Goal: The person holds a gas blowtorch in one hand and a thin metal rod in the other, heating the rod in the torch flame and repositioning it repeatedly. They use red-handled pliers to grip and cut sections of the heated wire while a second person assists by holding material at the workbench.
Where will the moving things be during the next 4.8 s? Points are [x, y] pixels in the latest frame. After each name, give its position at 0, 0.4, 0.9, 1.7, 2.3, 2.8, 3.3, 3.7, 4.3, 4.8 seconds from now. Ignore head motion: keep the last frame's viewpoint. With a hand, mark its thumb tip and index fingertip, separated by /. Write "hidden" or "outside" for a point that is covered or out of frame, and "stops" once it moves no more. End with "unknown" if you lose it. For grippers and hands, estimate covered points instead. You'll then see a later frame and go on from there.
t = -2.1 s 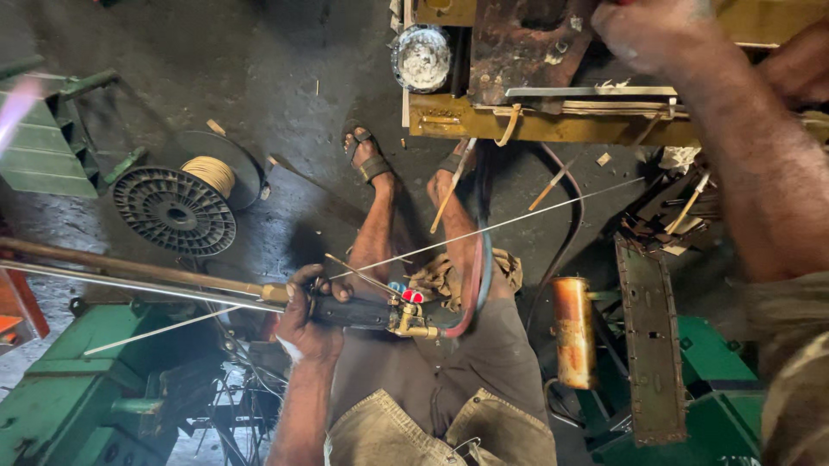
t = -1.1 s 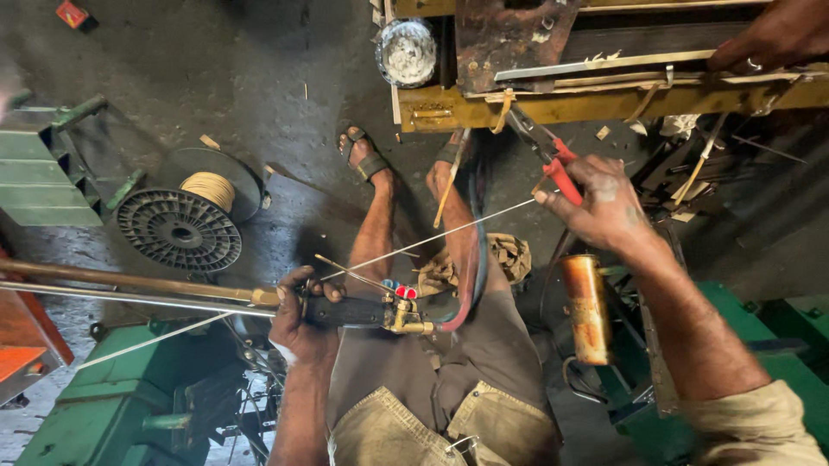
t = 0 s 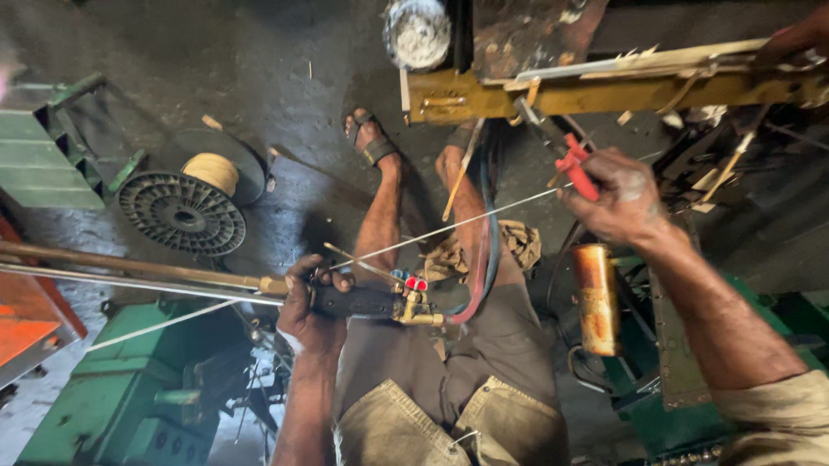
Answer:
thin metal rod: [373, 254] [363, 257] [376, 255] [377, 253] [372, 253] [374, 253] [380, 254] [390, 255] [398, 247] [395, 248]
red-handled pliers: [565, 153] [576, 149] [594, 157] [647, 117] [739, 24] [586, 171] [568, 136] [564, 145] stops
left hand: [285, 284]/[315, 262] [280, 288]/[311, 265] [277, 285]/[309, 264] [275, 283]/[308, 265] [269, 279]/[303, 259] [264, 283]/[298, 264] [265, 285]/[300, 268] [275, 286]/[307, 269] [282, 273]/[316, 256] [276, 272]/[311, 255]
right hand: [565, 196]/[571, 168] [577, 191]/[588, 168] [597, 203]/[611, 171] [622, 165]/[644, 155] [715, 81]/[723, 35] [574, 217]/[589, 190] [559, 177]/[571, 147] [573, 177]/[568, 162] [574, 175]/[582, 166] [573, 180]/[575, 166]

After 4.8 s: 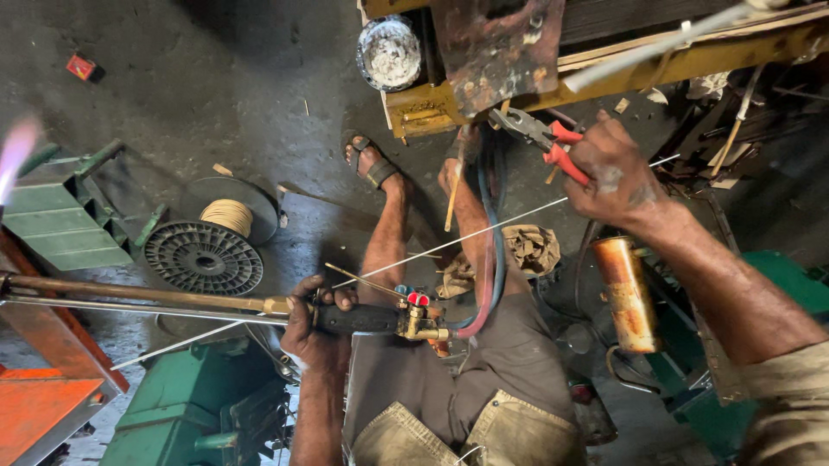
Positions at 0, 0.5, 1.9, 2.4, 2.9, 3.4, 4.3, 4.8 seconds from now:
gas blowtorch: [272, 309] [266, 307] [262, 309] [266, 307] [260, 306] [276, 310] [319, 316] [306, 314]
thin metal rod: [398, 264] [394, 261] [397, 259] [397, 261] [400, 258] [412, 262] [468, 261] [459, 262]
red-handled pliers: [548, 142] [545, 140] [551, 140] [557, 127] [576, 148] [622, 161] [732, 37] [769, 27]
left hand: [284, 302]/[317, 281] [278, 298]/[310, 280] [270, 301]/[304, 282] [274, 299]/[308, 282] [270, 298]/[305, 280] [288, 300]/[322, 282] [333, 307]/[367, 287] [323, 306]/[358, 287]
right hand: [563, 173]/[563, 160] [558, 170]/[562, 160] [565, 171]/[572, 162] [569, 150]/[576, 136] [563, 187]/[575, 158] [600, 185]/[613, 166] [612, 70]/[663, 19] unknown

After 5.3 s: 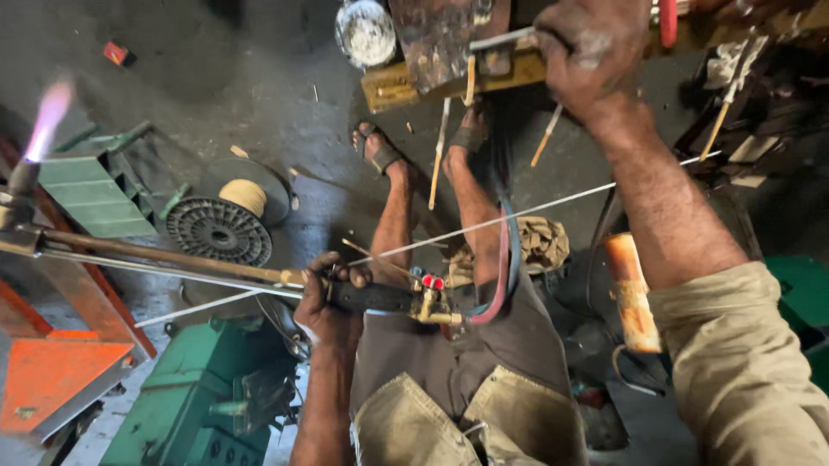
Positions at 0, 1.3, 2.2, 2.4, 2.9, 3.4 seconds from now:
right hand: [533, 27]/[532, 20] [524, 41]/[513, 32] [518, 57]/[520, 26] [517, 51]/[512, 27] [504, 30]/[491, 27] [519, 36]/[520, 7]

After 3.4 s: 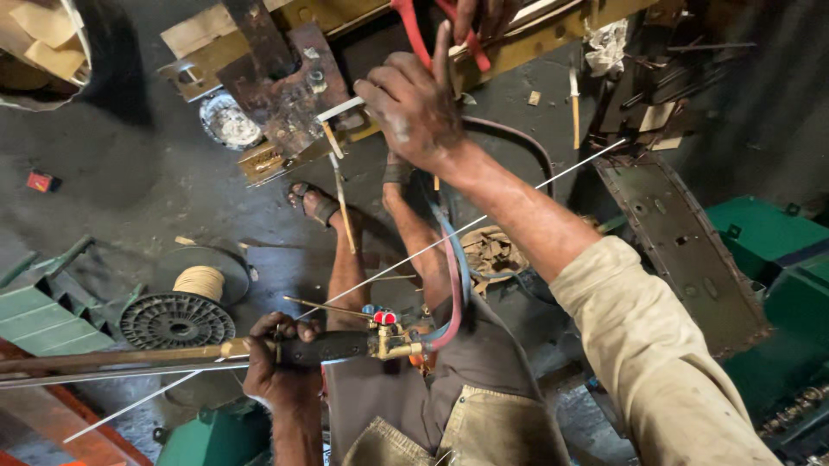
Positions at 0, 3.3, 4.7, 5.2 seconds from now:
gas blowtorch: [233, 352] [257, 356] stops
left hand: [242, 346]/[276, 321] [269, 343]/[298, 317] stops

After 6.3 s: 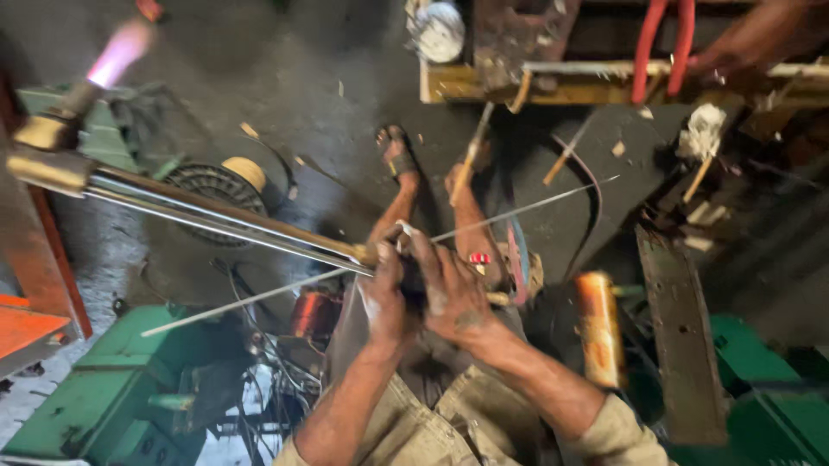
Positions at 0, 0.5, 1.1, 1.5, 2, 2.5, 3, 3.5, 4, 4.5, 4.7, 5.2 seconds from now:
gas blowtorch: [330, 252] [407, 170] [499, 169] [464, 170] [518, 168] [560, 160] [573, 182] [546, 175] [545, 184] [541, 183] [540, 183] [533, 182]
thin metal rod: [382, 258] [120, 322] [35, 178] [130, 204] [130, 203] [116, 209] [208, 179] [97, 208] [143, 199] [152, 188] stops
left hand: [388, 249]/[402, 229] [190, 274]/[164, 238] [129, 131]/[116, 123] [172, 123]/[165, 111] [80, 223]/[101, 222] outside [256, 63]/[251, 65] [59, 205]/[65, 203] [83, 224]/[91, 220] [81, 210]/[90, 207] [81, 210]/[89, 205] [87, 205]/[91, 199]
right hand: [427, 288]/[420, 229] [459, 285]/[459, 237] [497, 269]/[508, 242] [504, 279]/[514, 248] [519, 275]/[532, 253] [533, 266]/[546, 249] [542, 278]/[554, 264] [534, 281]/[538, 259] stops

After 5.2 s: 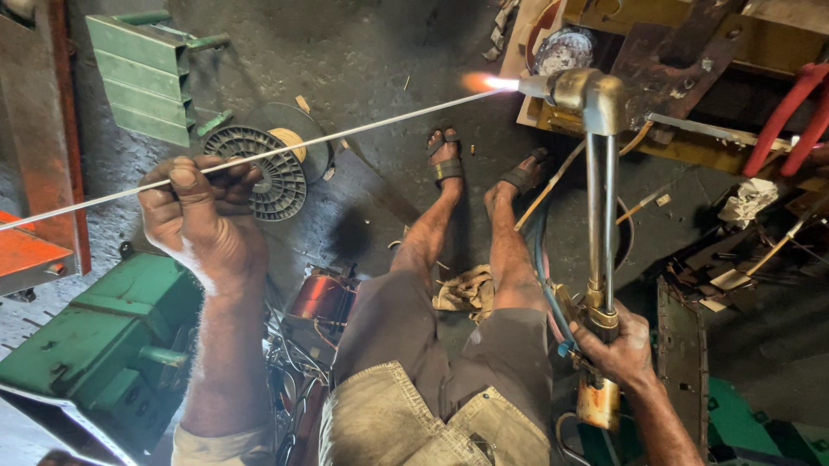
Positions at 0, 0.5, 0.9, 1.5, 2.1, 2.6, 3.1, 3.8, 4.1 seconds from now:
gas blowtorch: [601, 228] [599, 229] [659, 259] [660, 311] [655, 311] [646, 312] [649, 333] [645, 296] [633, 278]
thin metal rod: [246, 159] [249, 155] [256, 149] [340, 76] [341, 44] [345, 46] [374, 89] [481, 134] [504, 137]
left hand: [180, 170]/[181, 162] [185, 165]/[185, 159] [218, 153]/[211, 150] [415, 66]/[404, 65] [369, 6]/[369, 17] [350, 20]/[350, 29] [292, 68]/[289, 73] [356, 163]/[359, 153] [425, 147]/[419, 141]
right hand: [575, 327]/[584, 306] [575, 327]/[583, 307] [590, 343]/[603, 329] [584, 390]/[599, 369] [580, 383]/[595, 373] [576, 383]/[589, 370] [574, 385]/[588, 376] [567, 358]/[582, 354] [562, 347]/[578, 335]

